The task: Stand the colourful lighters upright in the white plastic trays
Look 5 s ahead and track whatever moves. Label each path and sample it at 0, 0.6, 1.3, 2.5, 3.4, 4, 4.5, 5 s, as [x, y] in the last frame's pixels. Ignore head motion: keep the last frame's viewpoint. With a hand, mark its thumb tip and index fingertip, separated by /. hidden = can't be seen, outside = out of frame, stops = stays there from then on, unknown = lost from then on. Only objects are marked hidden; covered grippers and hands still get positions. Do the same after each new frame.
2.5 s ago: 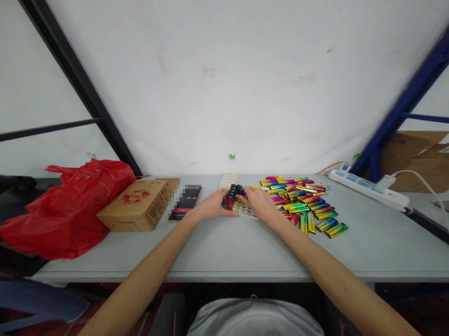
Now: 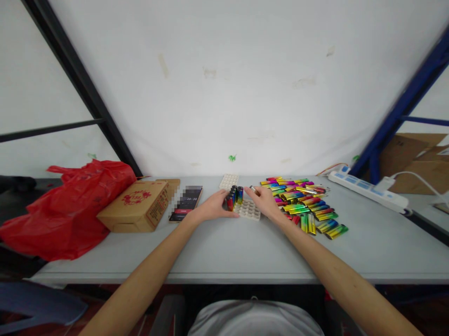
silver and gold lighter: [255, 191] [255, 191] [254, 191] [240, 196] stops
right hand: [245, 187]/[258, 198] [245, 188]/[255, 199] [244, 188]/[254, 198] [235, 199]/[241, 198] [266, 184]/[267, 178] [269, 183]/[271, 182] [262, 185]/[268, 183] [261, 188]/[263, 187]

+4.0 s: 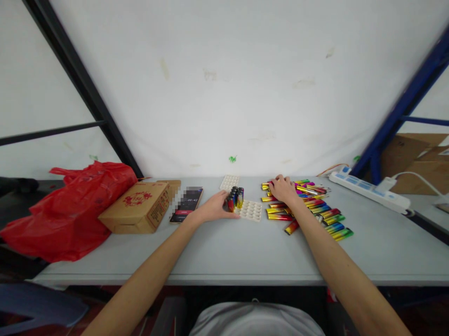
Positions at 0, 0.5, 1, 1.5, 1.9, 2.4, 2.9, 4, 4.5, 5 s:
magenta and gold lighter: [268, 187] [266, 187] [263, 188] [263, 188] [263, 186] [264, 186] [264, 185] [262, 184] [262, 186] [259, 190]
left hand: [239, 218]/[233, 202] [239, 219]/[233, 202] [239, 219]/[233, 202] [237, 219]/[232, 201] [233, 197]/[228, 187] [201, 131]/[211, 130] [215, 151]/[216, 150] [235, 219]/[240, 184] [240, 214]/[237, 181] [239, 215]/[236, 181]
right hand: [270, 184]/[272, 183] [263, 186]/[269, 184] [261, 189]/[264, 187] [260, 188]/[260, 188] [262, 186]/[263, 188] [262, 186]/[264, 188] [263, 184]/[264, 187] [258, 177]/[255, 181] [251, 181]/[258, 193] [251, 188]/[257, 197]

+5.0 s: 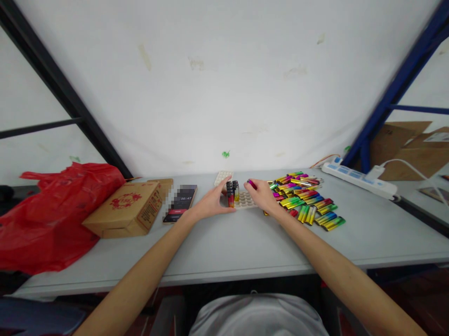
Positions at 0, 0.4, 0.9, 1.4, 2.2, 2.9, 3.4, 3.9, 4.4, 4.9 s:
magenta and gold lighter: [253, 185] [253, 186] [247, 185] [238, 195] stops
red and gold lighter: hidden hidden hidden [263, 183] [260, 179] [260, 180] [260, 180] [254, 178] [253, 184] [252, 186]
right hand: [245, 183]/[252, 192] [243, 182]/[253, 192] [240, 185]/[243, 190] [238, 194]/[245, 199] [263, 182]/[260, 181] [261, 180]/[259, 176] [259, 179]/[260, 179] [253, 169]/[250, 180] [250, 173]/[254, 188] [249, 177]/[252, 190]

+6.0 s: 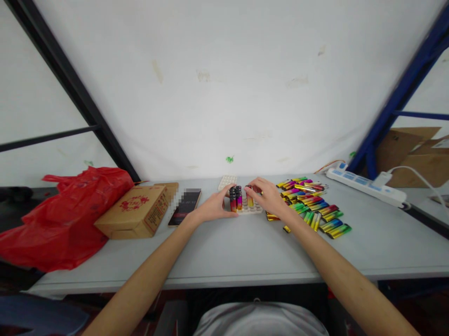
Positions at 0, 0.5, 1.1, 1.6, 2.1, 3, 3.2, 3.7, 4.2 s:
red and gold lighter: [250, 197] [238, 202] [235, 205] stops
left hand: [238, 216]/[237, 186] [238, 216]/[238, 186] [237, 216]/[237, 186] [237, 216]/[236, 185] [235, 217]/[231, 180] [237, 217]/[235, 195] stops
right hand: [245, 188]/[248, 193] [238, 203]/[241, 205] [262, 187]/[260, 186] [260, 190]/[257, 186] [259, 191]/[257, 189] [255, 177]/[251, 183] [254, 178]/[251, 184] [246, 185]/[256, 197] [246, 190]/[254, 198]

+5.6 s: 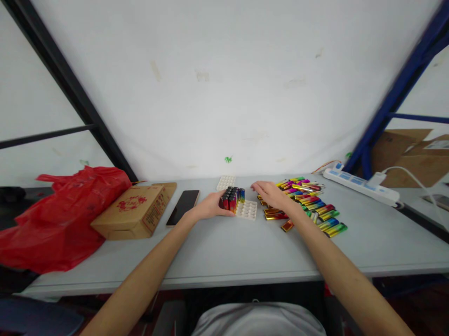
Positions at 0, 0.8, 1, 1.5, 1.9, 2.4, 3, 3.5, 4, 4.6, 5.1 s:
green and gold lighter: hidden [263, 194] [262, 193] [261, 182] [260, 182] [256, 189] [252, 188] [243, 197] stops
right hand: [255, 188]/[251, 191] [268, 196]/[266, 194] [267, 196]/[266, 193] [261, 174]/[261, 178] [252, 178]/[255, 187] [248, 186]/[256, 195] [244, 187]/[247, 193] [240, 198]/[248, 202] [239, 200]/[250, 203] [260, 188]/[262, 191] [289, 220]/[281, 222]

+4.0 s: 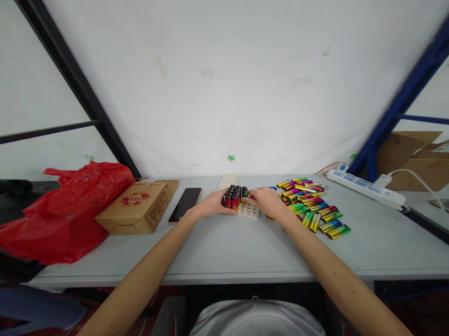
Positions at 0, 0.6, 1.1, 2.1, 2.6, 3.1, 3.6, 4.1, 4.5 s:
red and gold lighter: [291, 224] [291, 224] [291, 222] [256, 179] [259, 191] [259, 196] [261, 195] [255, 196] [255, 197]
right hand: [241, 199]/[252, 202] [262, 188]/[264, 191] [291, 220]/[282, 222] [256, 178]/[263, 178] [254, 182]/[256, 191] [256, 186]/[261, 200] [257, 183]/[260, 199] [248, 196]/[249, 196] [246, 197]/[247, 198]

